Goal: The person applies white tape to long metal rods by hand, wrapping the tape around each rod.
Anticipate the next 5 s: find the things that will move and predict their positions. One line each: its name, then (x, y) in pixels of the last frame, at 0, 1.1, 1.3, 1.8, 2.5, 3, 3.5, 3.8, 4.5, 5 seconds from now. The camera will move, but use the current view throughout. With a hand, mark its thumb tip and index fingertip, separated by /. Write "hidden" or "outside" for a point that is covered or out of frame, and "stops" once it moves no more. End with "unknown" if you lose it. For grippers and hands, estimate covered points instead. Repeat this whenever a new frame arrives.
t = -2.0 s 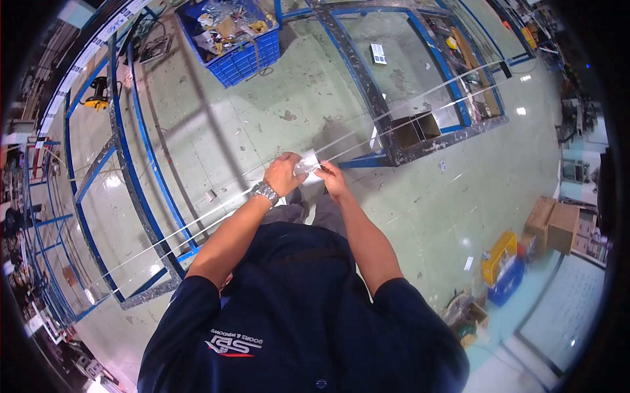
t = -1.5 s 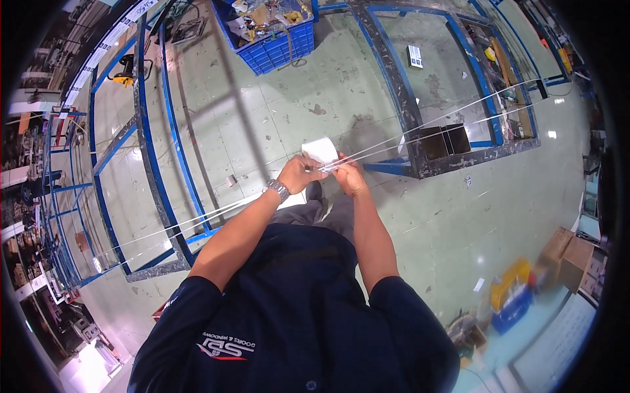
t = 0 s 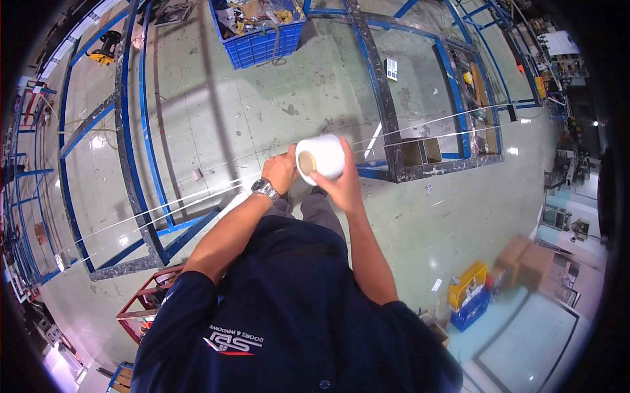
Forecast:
white tape roll: (320, 159) (296, 152) (291, 147) (292, 142) (308, 134) (318, 173) (304, 173) (302, 180) (309, 183) (296, 144)
bundle of long metal rods: (290, 167) (288, 163) (293, 160) (293, 160) (293, 160) (293, 158) (291, 156) (302, 156) (312, 154) (318, 146)
left hand: (301, 169)/(294, 155) (303, 165)/(304, 156) (295, 134)/(281, 137) (296, 122)/(293, 128) (306, 168)/(286, 130) (300, 163)/(294, 160) (300, 161)/(295, 158) (302, 162)/(297, 157) (304, 160)/(295, 159) (294, 135)/(285, 138)
right hand: (316, 173)/(343, 139) (322, 142)/(301, 141) (316, 127)/(300, 127) (322, 135)/(310, 136) (314, 119)/(312, 128) (319, 156)/(320, 158) (323, 164)/(314, 160) (322, 176)/(309, 173) (327, 178)/(320, 180) (319, 139)/(304, 140)

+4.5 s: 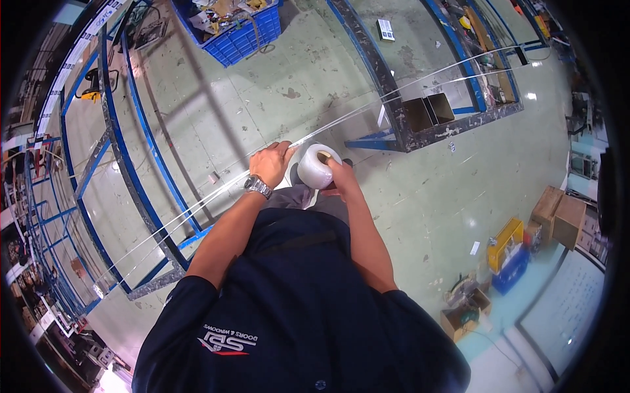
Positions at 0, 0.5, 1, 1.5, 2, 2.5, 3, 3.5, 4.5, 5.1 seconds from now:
white tape roll: (319, 166) (298, 128) (290, 116) (312, 142) (312, 142) (312, 142) (312, 142) (312, 142) (275, 205) (297, 378)
bundle of long metal rods: (289, 146) (287, 139) (287, 139) (287, 139) (306, 144) (289, 153) (262, 71) stops
left hand: (295, 149)/(288, 149) (279, 125)/(274, 129) (281, 115)/(272, 109) (293, 130)/(288, 117) (306, 145)/(299, 141) (307, 145)/(300, 141) (311, 135)/(310, 127) (298, 202)/(298, 198) (284, 222)/(278, 222) (319, 310)/(288, 303)
right hand: (328, 161)/(324, 164) (313, 121)/(298, 125) (327, 126)/(320, 129) (336, 141)/(345, 135) (299, 153)/(298, 145) (295, 110)/(293, 113) (283, 85)/(277, 86) (314, 170)/(318, 168) (295, 191)/(290, 182) (327, 270)/(319, 265)

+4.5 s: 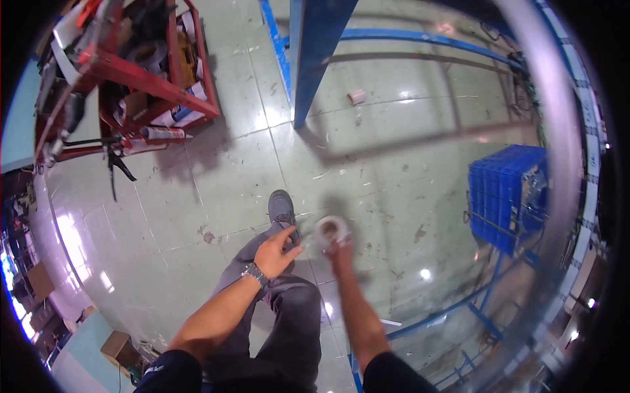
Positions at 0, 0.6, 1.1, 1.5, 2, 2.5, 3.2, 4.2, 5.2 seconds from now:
white tape roll: (332, 232) hidden hidden hidden hidden hidden hidden hidden (70, 95)
flat aluminium strip: hidden (86, 51) (86, 51) (86, 51) (86, 51) (86, 51) (86, 51) (86, 51) (99, 54)
left hand: (302, 254)/(298, 234) outside unknown
right hand: (330, 243)/(340, 232) outside outside outside outside outside unknown

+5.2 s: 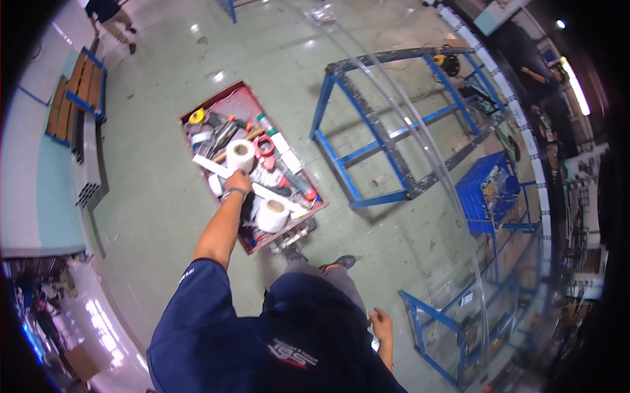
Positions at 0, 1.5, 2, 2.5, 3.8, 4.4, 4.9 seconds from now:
bundle of long metal rods: (448, 187) (448, 187) (448, 187) (448, 187) (448, 187) (448, 187) (454, 225)
flat aluminium strip: (251, 186) (266, 166) (250, 147) stops
red tape dispenser: (265, 149) (265, 149) (259, 154) (250, 175) stops
left hand: (248, 176)/(244, 173) (257, 152)/(255, 147) (266, 163)/(264, 157) (285, 176)/(284, 167) (437, 305)/(439, 301) (461, 266)/(457, 262) (462, 191)/(457, 193)
right hand: (370, 314)/(375, 309) (376, 323)/(373, 323) (371, 336)/(369, 336) (368, 333)/(366, 332) (426, 326)/(446, 307) (461, 316)/(459, 314) (493, 297)/(487, 294)

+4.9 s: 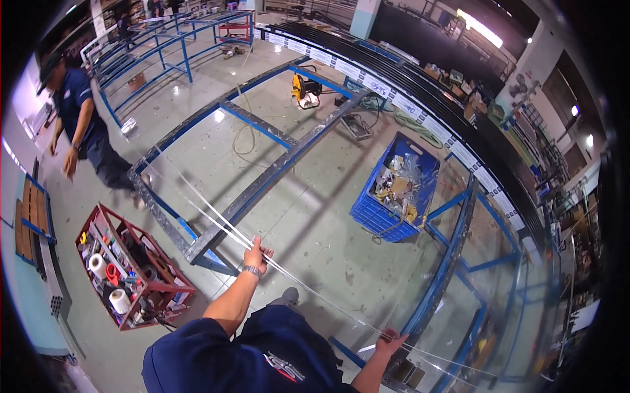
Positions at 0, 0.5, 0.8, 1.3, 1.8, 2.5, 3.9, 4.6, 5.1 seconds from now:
bundle of long metal rods: (285, 273) (339, 210) (377, 177) (392, 150) (392, 158) (400, 156) (336, 110) stops
left hand: (254, 236)/(258, 239) (313, 178)/(317, 185) (358, 149)/(361, 156) (381, 129)/(380, 134) (372, 135)/(375, 138) (381, 140)/(381, 145) (298, 306)/(304, 300) (208, 371)/(200, 348) (167, 369)/(162, 368)
right hand: (409, 333)/(398, 331) (451, 277)/(446, 280) (472, 246)/(468, 248) (464, 221)/(464, 221) (456, 202)/(456, 202) (462, 208)/(460, 210) (407, 186)/(413, 173) (208, 374)/(182, 361) (136, 354)/(145, 361)

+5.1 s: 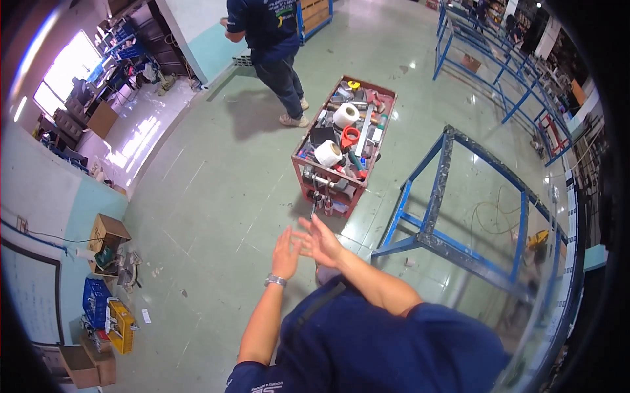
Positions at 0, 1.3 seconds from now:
left hand: (297, 246)/(290, 234) (190, 261)/(190, 262)
right hand: (314, 215)/(298, 219) (319, 155)/(321, 147)

